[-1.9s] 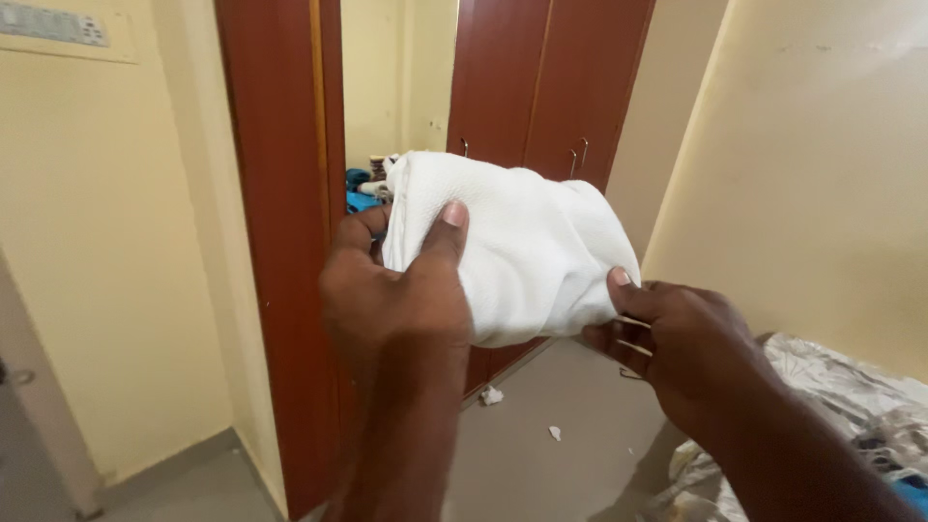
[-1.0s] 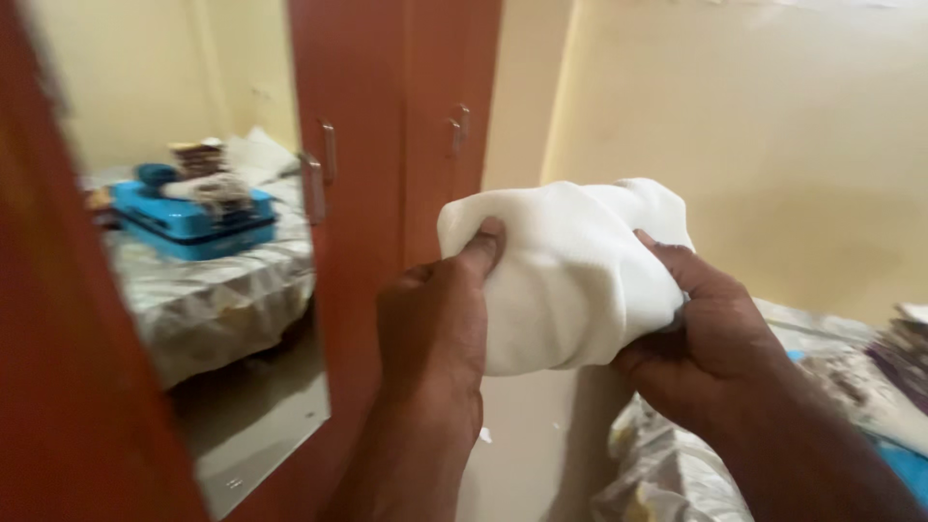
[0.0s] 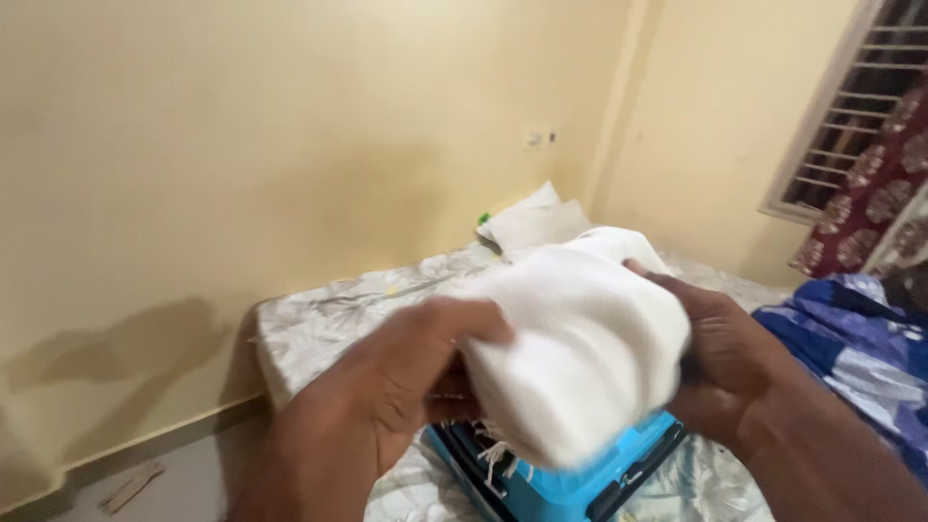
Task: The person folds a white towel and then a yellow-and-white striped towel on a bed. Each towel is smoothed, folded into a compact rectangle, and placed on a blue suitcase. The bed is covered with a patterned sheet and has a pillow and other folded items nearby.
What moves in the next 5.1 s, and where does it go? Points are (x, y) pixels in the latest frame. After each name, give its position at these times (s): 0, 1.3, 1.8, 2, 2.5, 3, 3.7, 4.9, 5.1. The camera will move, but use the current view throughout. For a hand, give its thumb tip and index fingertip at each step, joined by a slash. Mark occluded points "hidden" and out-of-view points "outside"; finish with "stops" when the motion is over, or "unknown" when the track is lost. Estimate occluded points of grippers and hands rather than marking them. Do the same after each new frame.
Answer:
folded white towel: (573, 341) (709, 308) (696, 367) (692, 369) (701, 351) (677, 324) stops
left hand: (501, 322)/(506, 336) (693, 277)/(668, 278) (674, 345)/(674, 325) (678, 349)/(671, 330) (696, 304)/(676, 286) (731, 296)/(709, 293) outside unknown
right hand: (635, 273)/(597, 286) (734, 289)/(738, 289) (708, 354)/(728, 359) (706, 358)/(723, 366) (725, 326)/(754, 342) (790, 342)/(838, 368) outside unknown

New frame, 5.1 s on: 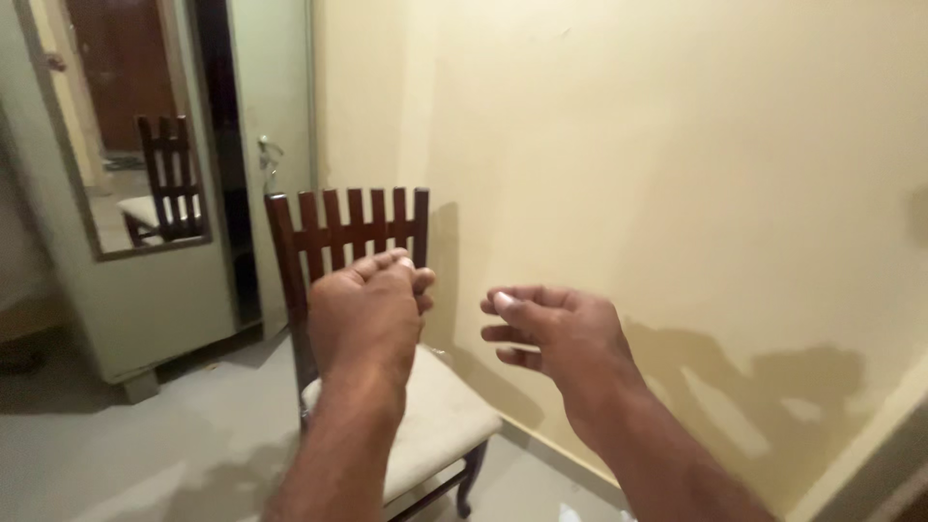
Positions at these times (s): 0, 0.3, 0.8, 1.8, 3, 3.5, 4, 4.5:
left hand: (405, 267)/(418, 271) (266, 237)/(277, 225) outside outside unknown
right hand: (508, 301)/(493, 305) (365, 232)/(357, 242) (76, 181)/(71, 200) outside unknown

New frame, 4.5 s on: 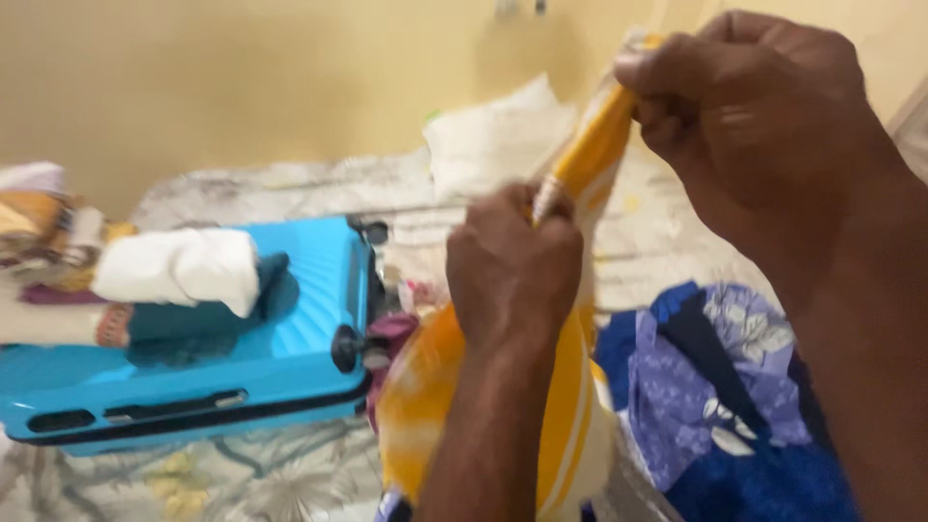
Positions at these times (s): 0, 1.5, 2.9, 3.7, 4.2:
yellow-and-white striped towel: (558, 370) outside outside outside outside

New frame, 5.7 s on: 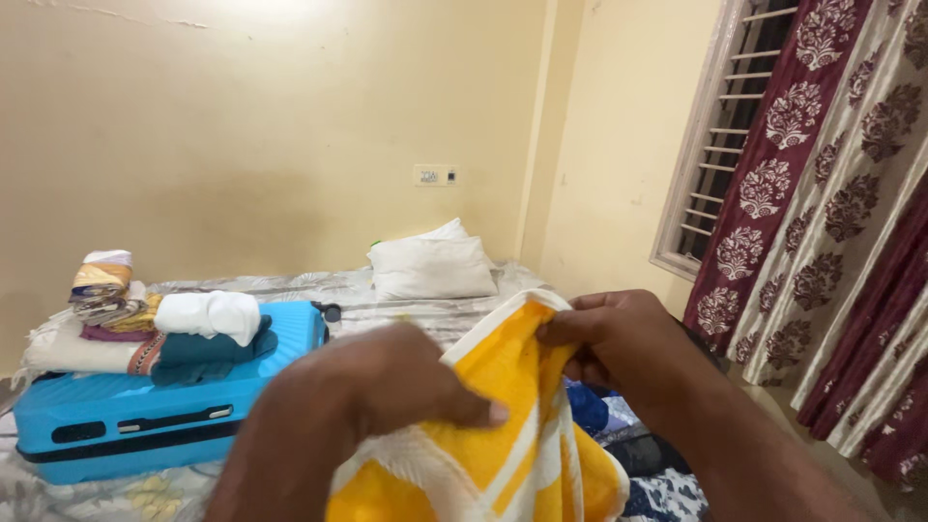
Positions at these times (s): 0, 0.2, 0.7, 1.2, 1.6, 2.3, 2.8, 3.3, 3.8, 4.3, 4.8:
yellow-and-white striped towel: (500, 442) (482, 428) (495, 449) (498, 435) (525, 444) (490, 450) (483, 457) (500, 422) (534, 429) (592, 400) (643, 404)
left hand: (477, 410)/(429, 400) (472, 349)/(437, 345) (400, 284)/(413, 295) (436, 310)/(449, 323) (532, 337)/(521, 284) (419, 295)/(448, 316) (379, 271)/(449, 325) (501, 320)/(506, 327) (552, 363)/(529, 381) (527, 447)/(474, 452) (613, 416)/(611, 415)
right hand: (551, 332)/(546, 342) (561, 319)/(563, 324) (583, 280)/(577, 297) (496, 309)/(497, 322) (531, 287)/(524, 297) (476, 342)/(473, 338) (461, 353)/(459, 347) (538, 292)/(515, 295) (563, 271)/(528, 265) (677, 210)/(627, 200) (702, 211)/(654, 191)

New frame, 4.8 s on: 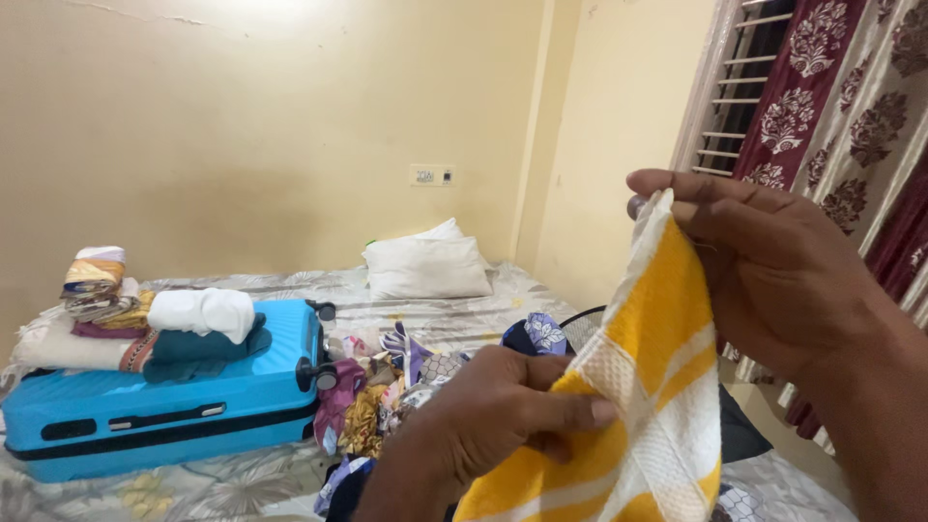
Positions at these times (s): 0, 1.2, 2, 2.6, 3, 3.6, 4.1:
yellow-and-white striped towel: (638, 399) (576, 410) (618, 406) (587, 401) (579, 431) (593, 414) (593, 395)
left hand: (609, 411)/(606, 411) (512, 358)/(500, 393) (526, 390)/(511, 425) (501, 333)/(469, 380) (541, 290)/(509, 343) (529, 401)/(484, 432) (490, 381)/(463, 388)
right hand: (693, 208)/(646, 189) (674, 248)/(637, 235) (694, 225)/(647, 215) (673, 222)/(625, 229) (547, 325)/(540, 318) (622, 266)/(601, 256) (670, 253)/(646, 240)

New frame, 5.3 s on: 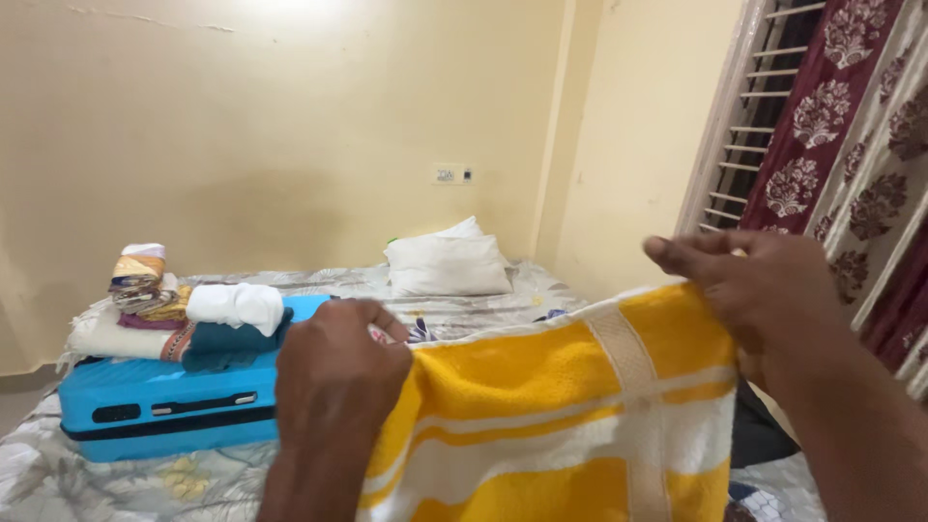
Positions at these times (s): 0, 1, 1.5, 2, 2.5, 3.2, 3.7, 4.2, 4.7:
yellow-and-white striped towel: (566, 421) (579, 400) (619, 384) (615, 384) (576, 391) (634, 407) (584, 404) (548, 418) (514, 348)
left hand: (390, 335)/(396, 332) (468, 402)/(462, 368) (495, 468)/(451, 471) (450, 405)/(413, 406) (337, 357)/(333, 360) (412, 480)/(431, 479) (521, 325)/(467, 267) (613, 289)/(559, 232) (461, 153)/(452, 168)
right hand: (654, 247)/(667, 258) (608, 244)/(610, 260) (663, 211)/(671, 216) (699, 226)/(714, 231) (671, 236)/(679, 237) (685, 230)/(700, 244) (632, 234)/(623, 249) (567, 199)/(556, 227) (566, 353)/(541, 339)

